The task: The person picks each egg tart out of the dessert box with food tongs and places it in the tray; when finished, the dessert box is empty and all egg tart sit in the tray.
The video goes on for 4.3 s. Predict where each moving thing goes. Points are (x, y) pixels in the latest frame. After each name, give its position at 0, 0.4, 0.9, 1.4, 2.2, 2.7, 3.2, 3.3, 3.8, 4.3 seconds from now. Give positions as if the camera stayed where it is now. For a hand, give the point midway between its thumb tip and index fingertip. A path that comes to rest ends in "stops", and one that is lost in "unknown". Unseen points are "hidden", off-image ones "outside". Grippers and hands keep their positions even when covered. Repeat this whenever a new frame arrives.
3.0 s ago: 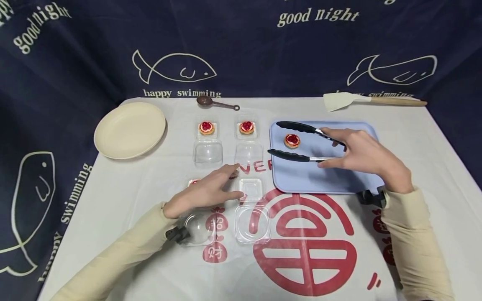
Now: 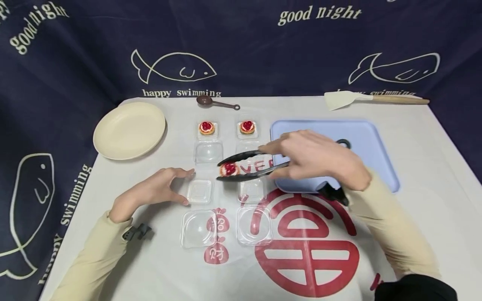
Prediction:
black and steel food tongs: (270, 160) (335, 141) (371, 144) (368, 147) (375, 150) (355, 138) (316, 128) (308, 126) (286, 119) (278, 118)
egg tart with red topping: (230, 171) (292, 137) (335, 136) (332, 138) (332, 142) stops
left hand: (194, 191) (195, 190) (195, 191) (195, 191) (194, 179) (232, 127) (244, 129) stops
right hand: (269, 166) (337, 145) (378, 146) (372, 149) (381, 151) (360, 140) (322, 129) (314, 126) (289, 121) (279, 120)

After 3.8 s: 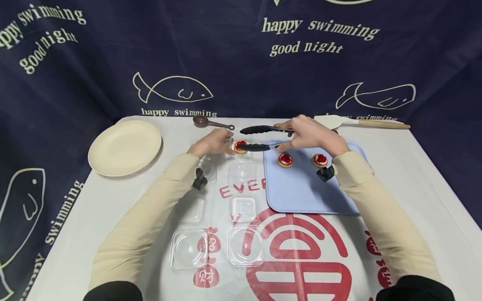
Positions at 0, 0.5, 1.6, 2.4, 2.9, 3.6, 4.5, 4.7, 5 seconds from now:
black and steel food tongs: (277, 138) (270, 136) (301, 147) (327, 184) (326, 187) (326, 187) (294, 171) (276, 161) (252, 144)
egg tart with red topping: (241, 146) (241, 146) (265, 146) (291, 181) (289, 182) stops
left hand: (238, 144) (237, 144) (237, 144) (237, 144) (238, 145) (229, 134) (196, 144) stops
right hand: (281, 139) (271, 138) (303, 149) (332, 187) (331, 189) (333, 191) (299, 172) (281, 160) (256, 144)

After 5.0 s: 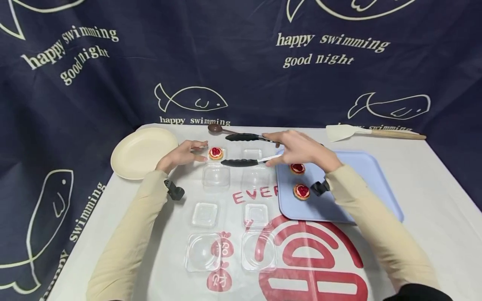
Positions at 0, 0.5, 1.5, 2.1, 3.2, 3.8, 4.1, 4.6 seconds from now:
black and steel food tongs: (265, 150) (246, 143) (242, 144) (290, 150) (383, 196) (404, 186) (429, 177) hidden
egg tart with red topping: (215, 153) (215, 153) (215, 149) (255, 150) (340, 189) stops
right hand: (269, 151) (247, 145) (242, 147) (292, 152) (389, 199) (410, 188) (431, 175) unknown

